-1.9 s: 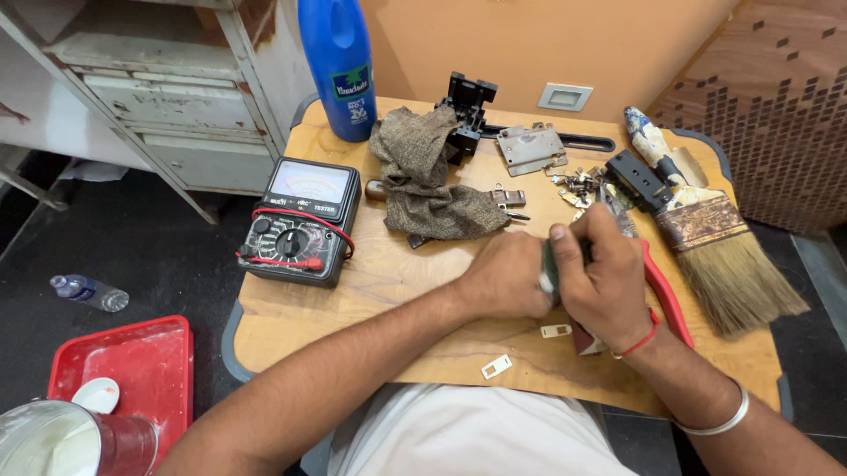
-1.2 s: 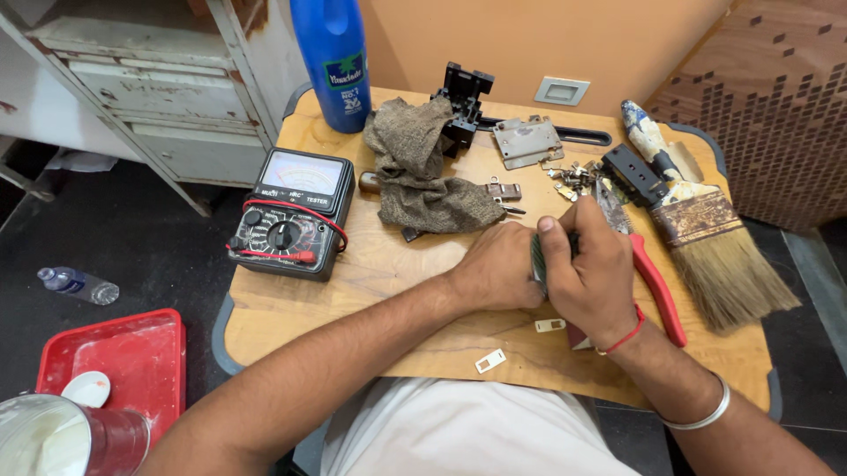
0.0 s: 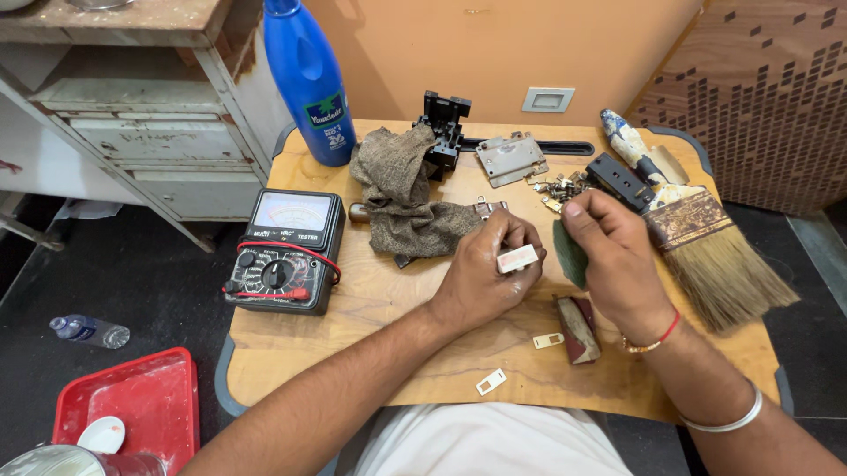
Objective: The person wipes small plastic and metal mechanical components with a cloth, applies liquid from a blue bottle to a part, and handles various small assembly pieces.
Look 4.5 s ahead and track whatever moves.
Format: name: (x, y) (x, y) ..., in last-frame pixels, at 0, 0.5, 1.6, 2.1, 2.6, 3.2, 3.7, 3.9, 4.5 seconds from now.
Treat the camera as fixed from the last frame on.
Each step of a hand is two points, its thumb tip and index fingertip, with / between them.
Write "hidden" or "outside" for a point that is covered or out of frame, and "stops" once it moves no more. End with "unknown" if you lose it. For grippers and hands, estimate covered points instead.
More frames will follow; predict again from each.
green sandpaper piece: (569, 253) (547, 263) (526, 260) (525, 254) (513, 264) (522, 256) (526, 256) (520, 259) (529, 244)
left hand: (540, 260)/(517, 246) (535, 269)/(526, 254) (531, 269)/(530, 250) (531, 273)/(536, 246) (537, 253)/(530, 249) (538, 267)/(531, 258) (534, 266)/(526, 265) (535, 268)/(527, 264) (531, 270)/(525, 256)
right hand: (570, 208)/(566, 226) (560, 218)/(563, 231) (537, 219)/(545, 227) (538, 216)/(549, 223) (528, 225)/(537, 235) (534, 211)/(542, 218) (541, 212)/(544, 221) (536, 218)/(540, 224) (541, 203)/(548, 211)

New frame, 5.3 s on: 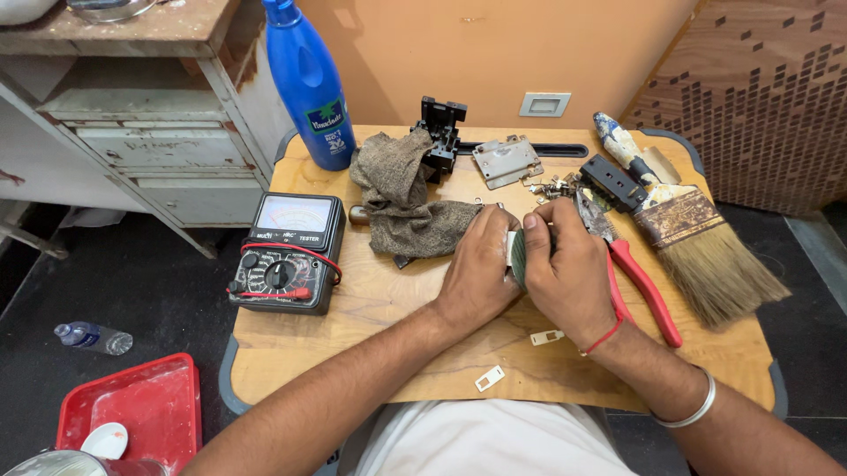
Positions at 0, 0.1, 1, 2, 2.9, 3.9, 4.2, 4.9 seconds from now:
small white plastic block: (511, 250) (510, 248) (507, 243) (521, 241) (525, 272) (535, 281) (523, 268) (521, 266)
green sandpaper piece: (519, 258) (519, 251) (513, 259) (565, 223) (527, 253) (552, 235) (532, 257) (533, 266)
left hand: (525, 249)/(512, 229) (523, 255)/(511, 229) (525, 246)/(511, 226) (533, 252)/(527, 219) (532, 278)/(520, 254) (541, 283)/(532, 268) (528, 278)/(517, 249) (523, 276)/(517, 242)
right hand: (531, 218)/(537, 223) (535, 209)/(539, 216) (525, 223)/(531, 228) (580, 180)/(566, 202) (527, 209)/(537, 232) (553, 187)/(544, 210) (532, 204)/(530, 223) (528, 209)/(542, 208)

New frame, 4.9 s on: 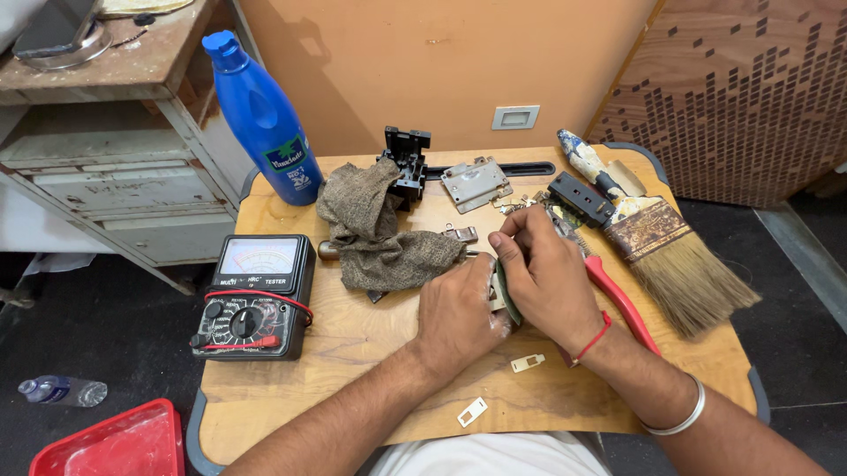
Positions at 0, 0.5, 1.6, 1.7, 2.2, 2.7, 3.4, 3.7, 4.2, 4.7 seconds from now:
small white plastic block: (496, 292) (494, 295) (495, 304) (497, 302) (491, 290) (473, 275) (456, 253) (460, 269) (461, 265) (460, 260)
green sandpaper piece: (507, 294) (507, 303) (506, 295) (516, 267) (547, 266) (526, 263) (495, 241) (466, 258) (470, 260) (453, 293)
left hand: (500, 302)/(491, 269) (503, 301)/(491, 275) (506, 313)/(493, 290) (511, 300)/(495, 288) (508, 290)/(496, 264) (506, 269)/(501, 260) (490, 256)/(471, 246) (489, 272)/(484, 253) (487, 273)/(480, 267) (491, 276)/(478, 273)
right hand: (498, 237)/(512, 234) (499, 245)/(507, 237) (511, 233)/(516, 224) (531, 208)/(537, 201) (514, 216)/(515, 233) (506, 227)/(496, 249) (526, 238)/(495, 231) (503, 259)/(469, 250) (506, 262)/(477, 251) (492, 289)/(461, 282)

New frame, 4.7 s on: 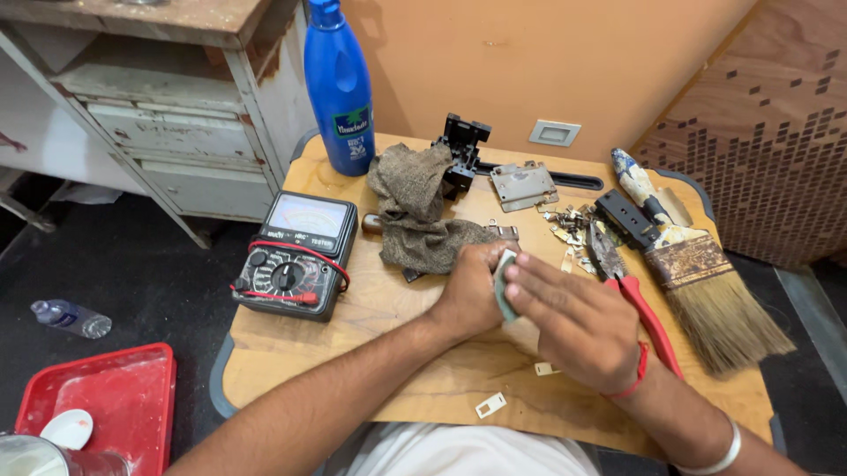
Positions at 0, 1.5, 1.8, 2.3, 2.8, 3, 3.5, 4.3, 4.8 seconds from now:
green sandpaper piece: (504, 288) (520, 281) (525, 278) (525, 274) (512, 291) (520, 277) (523, 282) stops
right hand: (541, 292)/(517, 278) (559, 284)/(531, 271) (564, 281)/(533, 267) (564, 286)/(533, 267) (554, 304)/(532, 283) (563, 283)/(532, 262) (568, 292)/(538, 271) stops

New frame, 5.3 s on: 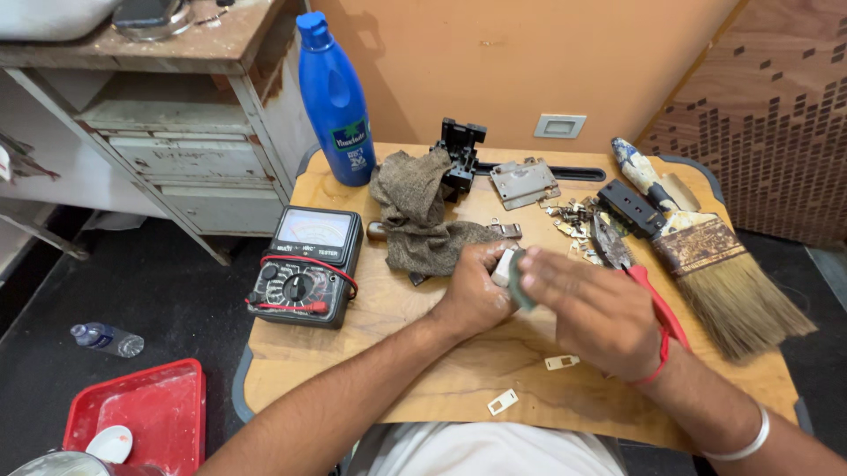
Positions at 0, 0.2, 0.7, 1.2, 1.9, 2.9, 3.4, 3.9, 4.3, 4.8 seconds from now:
small white plastic block: (504, 267) (508, 268) (509, 266) (506, 271) (517, 269) (427, 236) (452, 257) (434, 261) (426, 259) (393, 224)
green sandpaper piece: (520, 282) (526, 273) (520, 289) (517, 292) (537, 258) (481, 226) (484, 242) (495, 260) (491, 248) (532, 249)
brown woven cloth: (420, 216) (420, 216) (420, 216) (420, 216) (420, 216) (419, 198) (439, 208) (469, 250) (463, 264) (450, 250)
left hand: (541, 286)/(533, 276) (537, 280)/(530, 275) (541, 290)/(529, 279) (541, 290)/(525, 281) (538, 284)/(535, 274) (430, 255)/(387, 186) (468, 250)/(460, 221) (478, 246)/(457, 222) (469, 239)/(453, 223) (433, 205)/(425, 210)
right hand: (566, 285)/(534, 271) (567, 283)/(534, 268) (566, 289)/(532, 274) (563, 293)/(535, 277) (575, 265)/(545, 254) (496, 230)/(497, 205) (485, 236)/(480, 223) (503, 258)/(495, 248) (501, 250)/(493, 237) (542, 239)/(531, 234)

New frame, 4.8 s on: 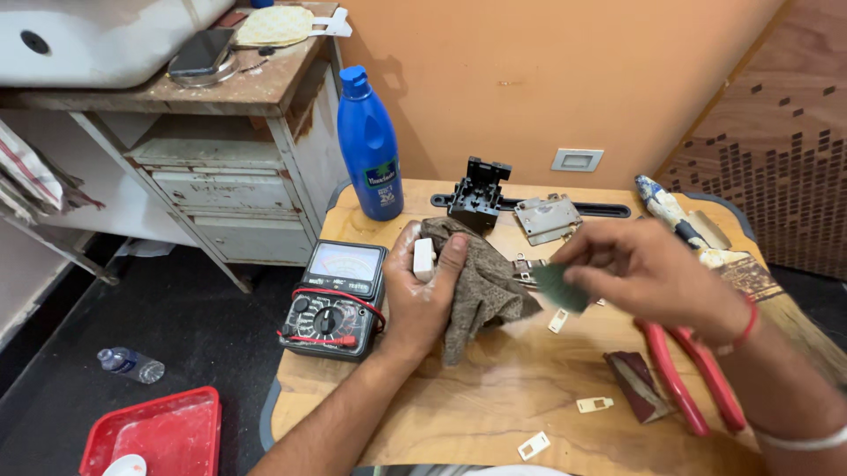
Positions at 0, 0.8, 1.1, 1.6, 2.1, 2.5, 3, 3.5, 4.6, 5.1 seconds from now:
small white plastic block: (423, 258) (506, 280) (510, 286) (517, 295) (507, 287) (500, 281) hidden hidden hidden (545, 252)
green sandpaper piece: (560, 286) (592, 348) stops
brown woven cloth: (479, 284) (630, 233) (520, 317) (554, 279) (507, 324) (571, 288) (524, 292) (523, 281) (557, 279) (577, 269)
left hand: (463, 240)/(454, 245) (543, 282)/(523, 233) (560, 325)/(561, 301) (544, 298)/(545, 266) (530, 300)/(510, 230) (528, 280)/(512, 238) (533, 298)/(501, 220) (534, 304)/(496, 215) (521, 294)/(525, 207) (525, 279)/(528, 233)
right hand: (569, 275)/(557, 270) (654, 219)/(651, 169) (535, 315)/(509, 287) (580, 281)/(556, 254) (523, 327)/(505, 296) (577, 283)/(555, 250) (556, 283)/(536, 267) (544, 295)/(530, 258) (547, 274)/(536, 242) (562, 252)/(558, 223)

